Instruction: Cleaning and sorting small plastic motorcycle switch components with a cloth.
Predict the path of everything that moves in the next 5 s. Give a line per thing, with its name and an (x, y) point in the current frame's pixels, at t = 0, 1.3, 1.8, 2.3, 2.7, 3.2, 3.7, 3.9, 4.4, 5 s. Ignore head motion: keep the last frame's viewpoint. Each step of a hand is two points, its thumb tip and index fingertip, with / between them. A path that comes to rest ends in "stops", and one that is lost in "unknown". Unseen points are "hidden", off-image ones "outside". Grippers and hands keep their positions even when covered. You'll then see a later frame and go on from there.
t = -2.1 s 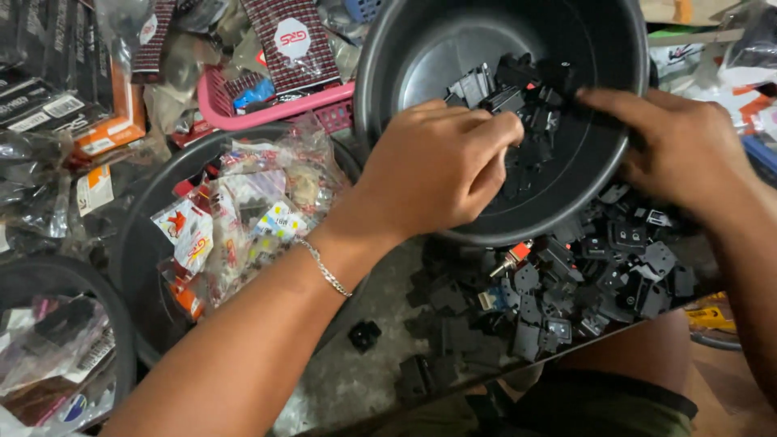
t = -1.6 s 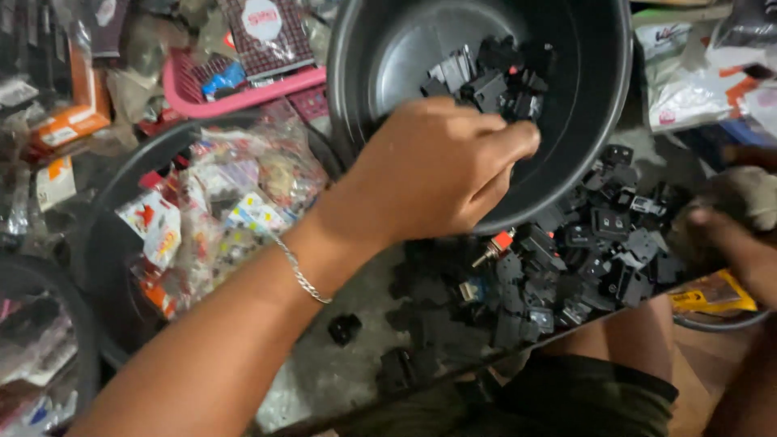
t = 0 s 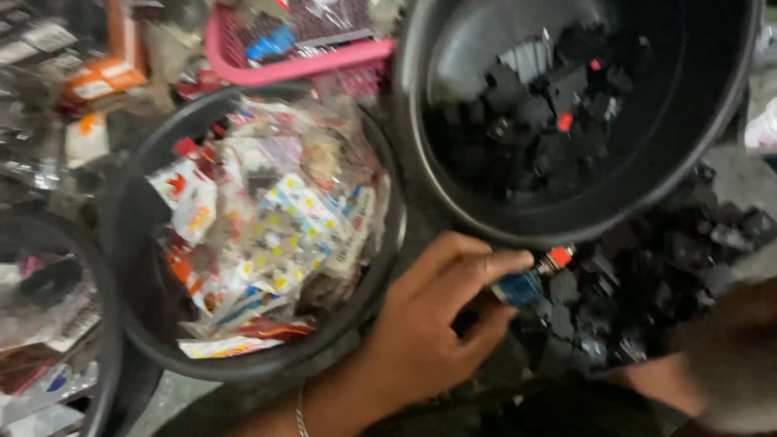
beige cleaning cloth: hidden (612, 350) (602, 361) (597, 358) (594, 360) (594, 356) (600, 361) (599, 363) (604, 361) (607, 366)
blue switch with white connector: (516, 289) (544, 310) (532, 318) (521, 327) (523, 329) (528, 317) stops
left hand: (507, 309)/(528, 262) (533, 339)/(544, 289) (518, 350)/(546, 307) (516, 346)/(533, 314) (516, 351)/(539, 319) (518, 334)/(545, 300) (516, 333)/(541, 306) (513, 334)/(541, 294) (527, 346)/(550, 303) (525, 347)/(544, 307)

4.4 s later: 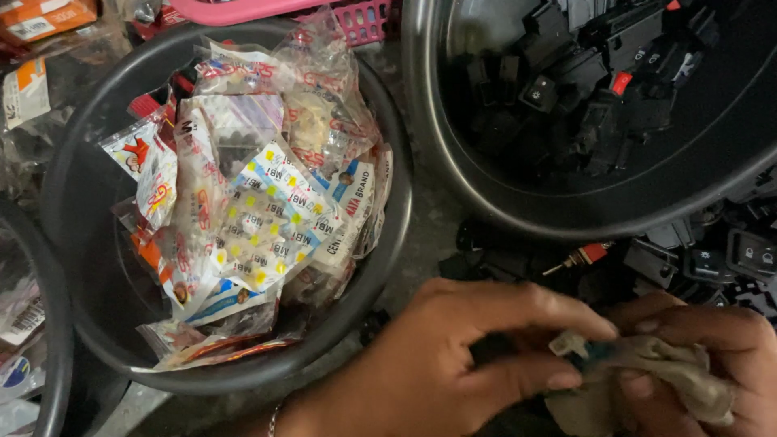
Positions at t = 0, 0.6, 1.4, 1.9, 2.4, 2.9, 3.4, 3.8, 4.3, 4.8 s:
beige cleaning cloth: (641, 379) (641, 382) (635, 392) (622, 370) (648, 395) (628, 414) (614, 417) (673, 386) (668, 395) (665, 394)
blue switch with white connector: (580, 348) (578, 350) (586, 343) (581, 351) (576, 360) (571, 370) (570, 364) (579, 371) (593, 381) (595, 387)
left hand: (577, 385)/(610, 334) (572, 382)/(599, 335) (560, 354)/(582, 305) (569, 321)/(590, 314) (476, 416)/(488, 388) (572, 431)/(569, 361) (564, 412)/(577, 339) outside/(584, 431) (563, 413)/(583, 387) (564, 412)/(584, 377)
right hand: (632, 359)/(663, 324) (621, 370)/(644, 350) (611, 378)/(647, 340) (589, 353)/(622, 309) (772, 369)/(765, 319) outside/(622, 381) (585, 426)/(604, 364) (669, 380)/(690, 328) (651, 375)/(672, 331) (651, 401)/(666, 344)

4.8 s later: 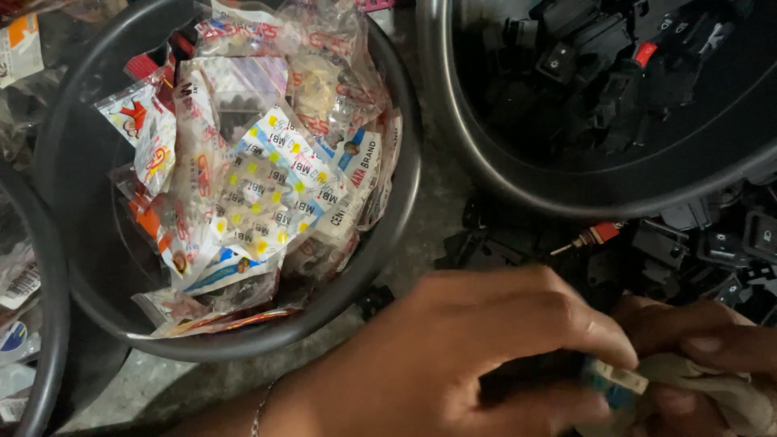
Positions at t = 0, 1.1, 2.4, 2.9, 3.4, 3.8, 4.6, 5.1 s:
beige cleaning cloth: (680, 391) (659, 397) (647, 384) (633, 387) (622, 367) (617, 372) (626, 377) (625, 377)
blue switch with white connector: (614, 380) (619, 158) stops
black plastic switch: hidden hidden (595, 349) (589, 350) (600, 305) (600, 330) (598, 323) (599, 332)
left hand: (588, 405)/(612, 369) (521, 345)/(521, 318) (592, 396)/(573, 334) (587, 392)/(591, 331) (547, 300)/(598, 292) (557, 338)/(603, 310) (559, 332)/(610, 317) (564, 336)/(600, 336)
right hand: (663, 397)/(684, 340) (665, 390)/(701, 340) (624, 384)/(622, 305) (619, 363)/(609, 316) (647, 334)/(669, 302) (622, 335)/(677, 317) (638, 335)/(651, 314) (641, 345)/(658, 321)

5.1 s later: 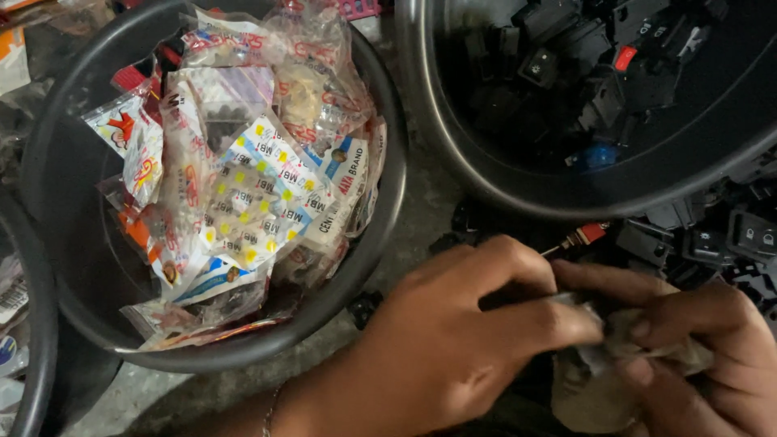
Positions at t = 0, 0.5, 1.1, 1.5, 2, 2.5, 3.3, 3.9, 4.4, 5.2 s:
beige cleaning cloth: (613, 376) (613, 369) (612, 370) (612, 369) (613, 375) (613, 382) (602, 388) (600, 390) (605, 382) (661, 365)
black plastic switch: (583, 334) (587, 324) (566, 327) (570, 331) (563, 301) (572, 332) (577, 323) (584, 321) (569, 334) (603, 393)
left hand: (550, 338)/(583, 338) (539, 336)/(573, 315) (538, 342)/(587, 295) (527, 346)/(585, 312) (546, 328)/(567, 281) (571, 365)/(580, 314) (571, 377)/(572, 307) (571, 373)/(568, 307) (542, 363)/(570, 314) (588, 383)/(595, 363)
right hand: (629, 343)/(644, 319) (623, 327)/(656, 301) (588, 338)/(620, 317) (626, 335)/(652, 314) (615, 338)/(659, 309) (604, 343)/(645, 313) (590, 361)/(620, 339) (573, 372)/(598, 346) (606, 349)/(656, 314) (647, 358)/(652, 323)

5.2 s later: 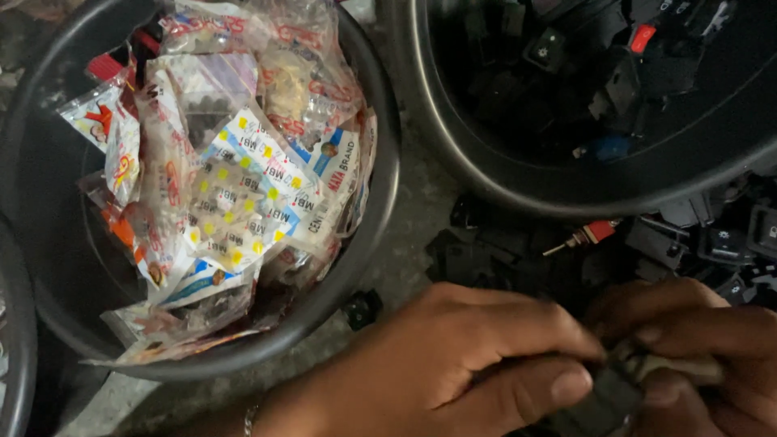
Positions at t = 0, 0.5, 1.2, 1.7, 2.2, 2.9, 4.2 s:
beige cleaning cloth: (662, 368) (620, 388) (616, 388) (662, 367) (614, 389) (626, 378) (618, 380)
black plastic switch: (603, 398) (592, 357) (583, 350) (589, 401) (574, 365) (559, 363) (529, 363)
left hand: (588, 388)/(595, 366) (568, 367)/(576, 337) (549, 406)/(599, 310) outside/(604, 361) (557, 403)/(603, 311) outside/(579, 343) (550, 432)/(578, 350)
right hand: (648, 361)/(653, 326) (648, 352)/(668, 343) (636, 346)/(668, 321) (624, 360)/(648, 328) (622, 355)/(649, 327) (611, 363)/(628, 332) (587, 374)/(607, 328)

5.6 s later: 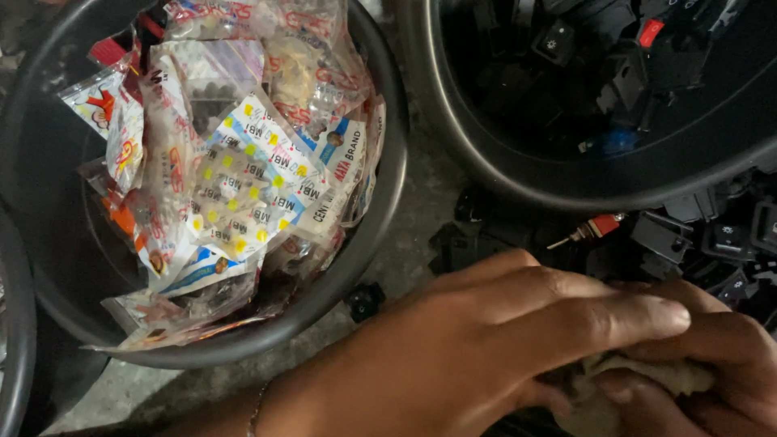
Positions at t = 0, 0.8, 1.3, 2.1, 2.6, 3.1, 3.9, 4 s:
beige cleaning cloth: (631, 380) (633, 382) (661, 385) (641, 398) (619, 399) (638, 400) outside (698, 423)
black plastic switch: (561, 374) (568, 355) (595, 385) hidden hidden hidden hidden hidden
left hand: (573, 396)/(643, 324) (573, 417)/(632, 333) outside/(623, 359) outside/(587, 435) (538, 303)/(592, 272) (563, 384)/(588, 352) outside (624, 436)/(637, 403)
right hand: (613, 371)/(642, 329) (614, 370)/(649, 332) (619, 375)/(642, 333) (719, 403)/(729, 359) (724, 365)/(663, 363) (673, 412)/(717, 373) outside/(678, 426) (688, 426)/(696, 392)

